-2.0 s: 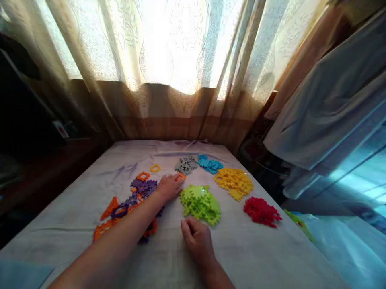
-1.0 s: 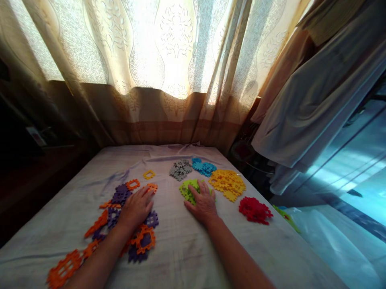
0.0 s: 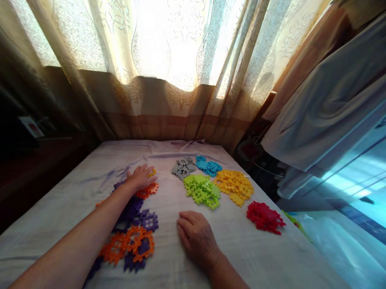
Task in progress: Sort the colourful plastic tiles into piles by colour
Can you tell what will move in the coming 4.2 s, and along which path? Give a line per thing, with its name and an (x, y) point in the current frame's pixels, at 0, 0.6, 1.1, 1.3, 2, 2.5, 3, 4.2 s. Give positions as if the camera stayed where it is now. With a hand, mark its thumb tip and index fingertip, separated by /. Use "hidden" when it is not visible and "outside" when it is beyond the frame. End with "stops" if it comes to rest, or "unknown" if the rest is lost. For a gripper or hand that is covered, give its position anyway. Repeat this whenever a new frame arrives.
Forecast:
yellow square frame tile: (152, 172) (150, 199) (144, 204) (144, 204) (144, 204) (144, 204) (144, 204) (221, 176)
orange tile with arched opening: (143, 245) (143, 245) (127, 288) (126, 271) (140, 260) stops
orange four-pane window tile: hidden hidden (55, 281) outside outside stops
bunch of purple tiles: (131, 210) (118, 229) (107, 240) (112, 236) stops
left hand: (155, 177)/(154, 169) (149, 206)/(153, 196) (98, 211)/(101, 202) (104, 220)/(111, 208) (58, 222)/(75, 217) (31, 235)/(49, 224) (30, 238)/(45, 223) (38, 235)/(48, 220)
right hand: (181, 225)/(176, 224) (181, 226)/(176, 227) outside/(130, 258) outside/(130, 247) (131, 282)/(135, 243) (135, 273)/(136, 251) (162, 214)/(158, 207) (224, 177)/(224, 180)

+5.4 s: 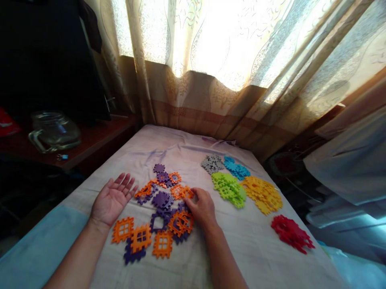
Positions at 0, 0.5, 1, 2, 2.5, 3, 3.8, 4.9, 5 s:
orange lattice tile: (187, 193) (189, 193) (200, 194) (201, 196) (201, 196) (201, 196) (201, 196) hidden hidden
orange window tile: (179, 225) (179, 225) (179, 225) (164, 216) (169, 209) (204, 200) stops
orange tile with arched opening: (184, 222) (184, 222) (184, 222) (184, 222) (184, 222) (184, 222) (175, 216) (210, 202) (210, 202)
right hand: (188, 197)/(190, 191) (189, 197)/(191, 193) (201, 200)/(201, 196) (169, 230)/(174, 206) (170, 221)/(173, 202) (204, 206)/(209, 199) (178, 226)/(181, 208) (208, 208)/(212, 200) (209, 208)/(212, 200)

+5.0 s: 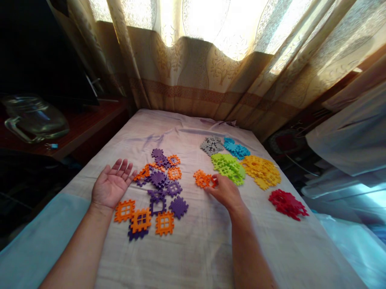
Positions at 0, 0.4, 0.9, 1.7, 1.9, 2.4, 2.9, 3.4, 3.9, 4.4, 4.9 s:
orange four-pane window tile: (165, 223) (165, 223) (162, 212) (168, 191) (186, 175) (202, 178) hidden hidden hidden hidden hidden
orange four-pane window tile: (141, 220) (141, 220) (141, 220) (141, 220) (141, 220) (141, 220) (140, 220) (148, 197) (217, 177) (213, 183) (213, 187)
right hand: (208, 187)/(211, 180) (192, 198)/(192, 185) (161, 221)/(161, 202) (172, 185)/(171, 196) (191, 174)/(187, 179) (204, 179)/(202, 180) (137, 236)/(137, 212) (148, 203)/(148, 202) (223, 174)/(219, 176) (221, 177)/(219, 177) (140, 232)/(144, 204)

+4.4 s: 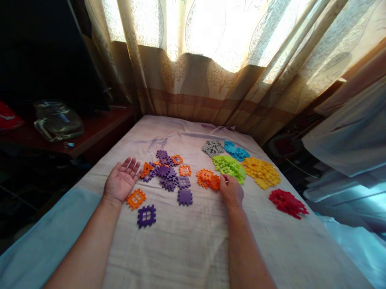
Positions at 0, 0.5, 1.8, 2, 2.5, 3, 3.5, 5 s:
orange four-pane window tile: (136, 198) (136, 198) (132, 198) (143, 190) (216, 177) hidden hidden hidden
orange square window tile: (185, 170) (185, 170) (185, 170) (185, 170) (185, 170) (185, 170) (179, 175) (209, 179)
purple four-pane window tile: (147, 216) (145, 217) hidden hidden (150, 197) stops
right hand: (222, 176)/(220, 177) (146, 224)/(150, 199) (133, 203)/(138, 202) (149, 191)/(150, 196) (222, 176)/(217, 176) (195, 178)/(191, 177) (176, 189)/(172, 188) (211, 181)/(208, 177)

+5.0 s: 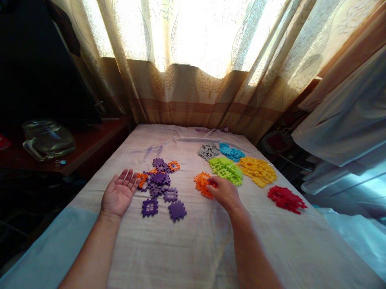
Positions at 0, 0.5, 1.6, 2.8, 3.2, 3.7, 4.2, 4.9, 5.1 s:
orange triangular tile: (141, 180) (140, 179) (175, 183) hidden hidden hidden hidden hidden hidden
small orange toothed tile: (153, 172) (153, 172) (153, 172) (153, 172) (153, 172) (153, 172) (169, 163) (210, 180) hidden
left hand: (118, 176)/(125, 171) (145, 179)/(137, 173) (174, 196)/(169, 174) (156, 183)/(158, 184) (156, 182)/(158, 184) (153, 180)/(155, 183) (152, 180)/(154, 183) (149, 178)/(151, 180) (149, 178)/(151, 180)
right hand: (209, 185)/(207, 181) (201, 182)/(199, 181) (181, 185)/(177, 182) (183, 186)/(180, 186) (167, 175)/(162, 173) (157, 172)/(160, 169) (171, 166)/(175, 165) (212, 182)/(215, 181) (209, 173)/(210, 172)

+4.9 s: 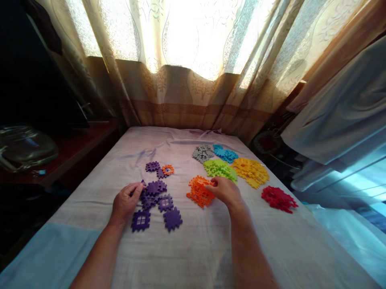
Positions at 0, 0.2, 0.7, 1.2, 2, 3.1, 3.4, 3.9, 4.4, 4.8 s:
orange tile with round opening: (168, 170) (168, 170) (167, 170) (182, 169) hidden hidden hidden hidden hidden hidden
pile of orange tiles: (201, 192) (201, 192) (201, 192) (201, 192) (200, 191) (185, 166) (185, 164) (187, 167) stops
purple four-pane window tile: (141, 221) (141, 221) (141, 221) (141, 221) (141, 221) (141, 221) (141, 221) (141, 221) (136, 227) (146, 233)
solid purple square tile: (173, 219) (173, 219) (173, 219) (173, 219) (173, 219) (173, 219) (173, 219) (173, 219) (173, 219) (178, 231)
bunch of purple tiles: (154, 193) (154, 193) (154, 193) (154, 193) (154, 193) (154, 193) (154, 193) (151, 192) (151, 204) (162, 209)
left hand: (142, 185)/(144, 187) (142, 186)/(144, 187) (142, 185)/(145, 187) (142, 185)/(144, 187) (142, 186)/(144, 187) (142, 186)/(144, 187) (142, 186)/(144, 187) (140, 185)/(142, 182) (146, 188)/(147, 182) (156, 200)/(155, 190)
right hand: (208, 186)/(210, 184) (204, 178)/(205, 176) (172, 173)/(164, 165) (180, 171)/(178, 165) (193, 203)/(202, 179) (178, 176)/(186, 160) (181, 176)/(185, 160) (143, 172)/(144, 166) (170, 187)/(166, 183) (170, 245)/(177, 223)

